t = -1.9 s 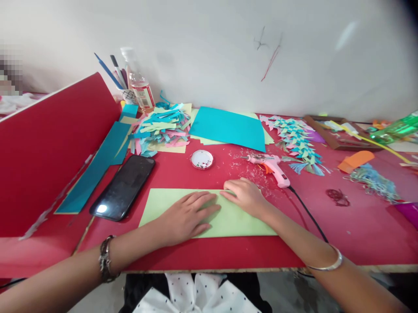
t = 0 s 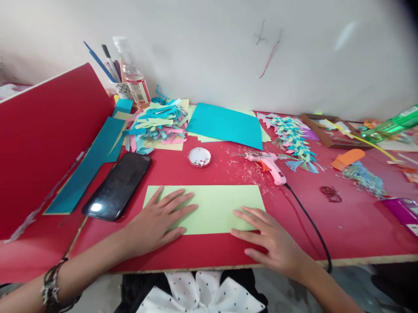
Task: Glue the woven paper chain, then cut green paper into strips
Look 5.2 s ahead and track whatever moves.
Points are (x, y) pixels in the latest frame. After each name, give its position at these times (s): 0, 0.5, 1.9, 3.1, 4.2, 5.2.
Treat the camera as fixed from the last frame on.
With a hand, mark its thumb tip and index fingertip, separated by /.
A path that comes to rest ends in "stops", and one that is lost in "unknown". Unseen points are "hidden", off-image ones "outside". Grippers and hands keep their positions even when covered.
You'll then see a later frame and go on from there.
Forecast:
light green paper sheet: (206, 210) (207, 209) (242, 195) (165, 212) (235, 187) (211, 197)
left hand: (183, 228)/(198, 208) (183, 228)/(197, 208) (121, 152)/(114, 159) (184, 187)/(179, 189) (149, 143)/(155, 137) (215, 178)/(201, 182)
right hand: (245, 252)/(230, 232) (283, 245)/(268, 232) (276, 178)/(274, 185) (276, 174)/(268, 169) (269, 177)/(261, 183) (251, 170)/(246, 184)

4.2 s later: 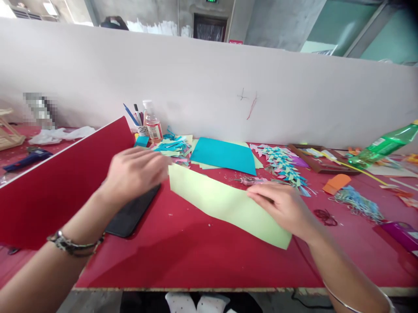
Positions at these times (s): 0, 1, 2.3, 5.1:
light green paper sheet: (227, 203) (209, 210) (229, 202) (210, 207)
left hand: (168, 171)/(172, 166) (210, 194)/(201, 199) (143, 168)/(140, 175) (205, 202)/(203, 196)
right hand: (250, 194)/(247, 200) (237, 189)/(235, 201) (254, 191)/(254, 201) (235, 200)/(235, 207)

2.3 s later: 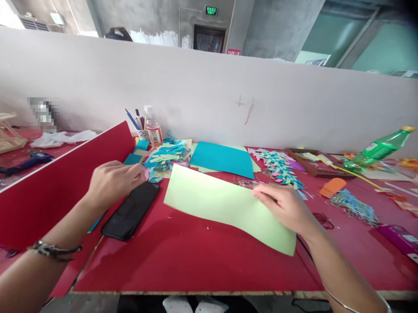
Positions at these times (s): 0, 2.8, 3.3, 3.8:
light green paper sheet: (227, 204) (208, 208) (206, 214) (189, 212)
left hand: (144, 171)/(141, 177) (203, 204)/(201, 198) (197, 202)/(198, 207) (185, 198)/(183, 202)
right hand: (251, 194)/(251, 203) (232, 201)/(232, 209) (231, 201)/(233, 212) (233, 201)/(230, 190)

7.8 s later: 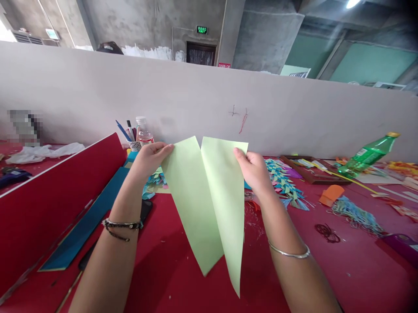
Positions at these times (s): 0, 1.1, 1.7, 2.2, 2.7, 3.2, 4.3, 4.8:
light green paper sheet: (223, 196) (223, 177) (223, 164) (229, 162) (224, 151) (225, 164) (237, 158) (224, 168)
light green paper half-sheet: (191, 196) (184, 177) (174, 163) (184, 157) (170, 120) (177, 167) (184, 133) (184, 147)
left hand: (175, 148)/(173, 157) (160, 150)/(159, 130) (156, 132)/(157, 138) (181, 161)/(181, 155) (165, 130)/(168, 133) (165, 136)/(165, 140) (172, 137)/(177, 137) (180, 152)/(183, 141)
right hand: (234, 149)/(245, 165) (230, 151)/(223, 152) (234, 149)/(228, 147) (241, 147)/(234, 147) (218, 163)/(214, 151) (233, 150)/(228, 152) unknown

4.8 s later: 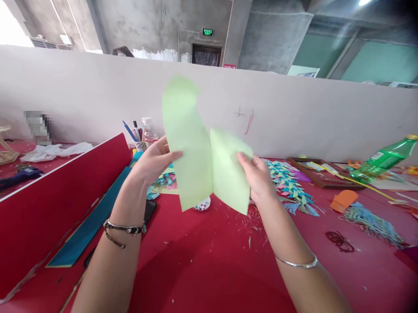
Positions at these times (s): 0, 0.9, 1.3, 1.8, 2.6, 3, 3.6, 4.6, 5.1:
light green paper sheet: (230, 170) (235, 167) (246, 165) (244, 167) (251, 171) (244, 131) (200, 278) (208, 262) (207, 260)
light green paper half-sheet: (189, 148) (175, 157) (165, 156) (134, 132) (115, 208) (122, 196) (120, 200) stops
left hand: (185, 153)/(188, 142) (155, 135)/(158, 148) (140, 134)/(143, 147) (118, 111)/(97, 80) (111, 188)/(106, 172) (132, 221)/(135, 201) (124, 238)/(134, 212) (185, 276)/(184, 284) (183, 250)/(179, 256)
right hand: (238, 153)/(234, 154) (258, 147)/(250, 158) (271, 144)/(262, 155) (266, 143)/(258, 157) (263, 150)/(261, 149) (252, 179)/(242, 178) (239, 259)/(221, 253) (239, 281)/(238, 289) (221, 250)/(226, 255)

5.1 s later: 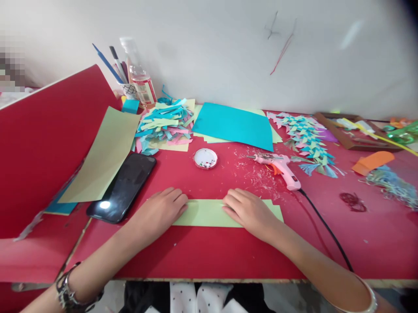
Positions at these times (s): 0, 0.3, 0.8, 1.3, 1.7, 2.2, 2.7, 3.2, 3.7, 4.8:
left hand: (184, 205)/(181, 209) (182, 203)/(178, 208) (212, 256)/(222, 220) (214, 265)/(222, 221) (206, 269)/(213, 223) (210, 271)/(205, 223) (211, 268)/(197, 217) unknown
right hand: (224, 205)/(228, 209) (224, 201)/(228, 206) (224, 200)/(227, 204) (223, 199)/(226, 201) (223, 198)/(227, 202) (223, 198)/(227, 202) (222, 203)/(227, 202) (228, 203)/(235, 203) (231, 195)/(236, 202) (231, 196)/(238, 202)

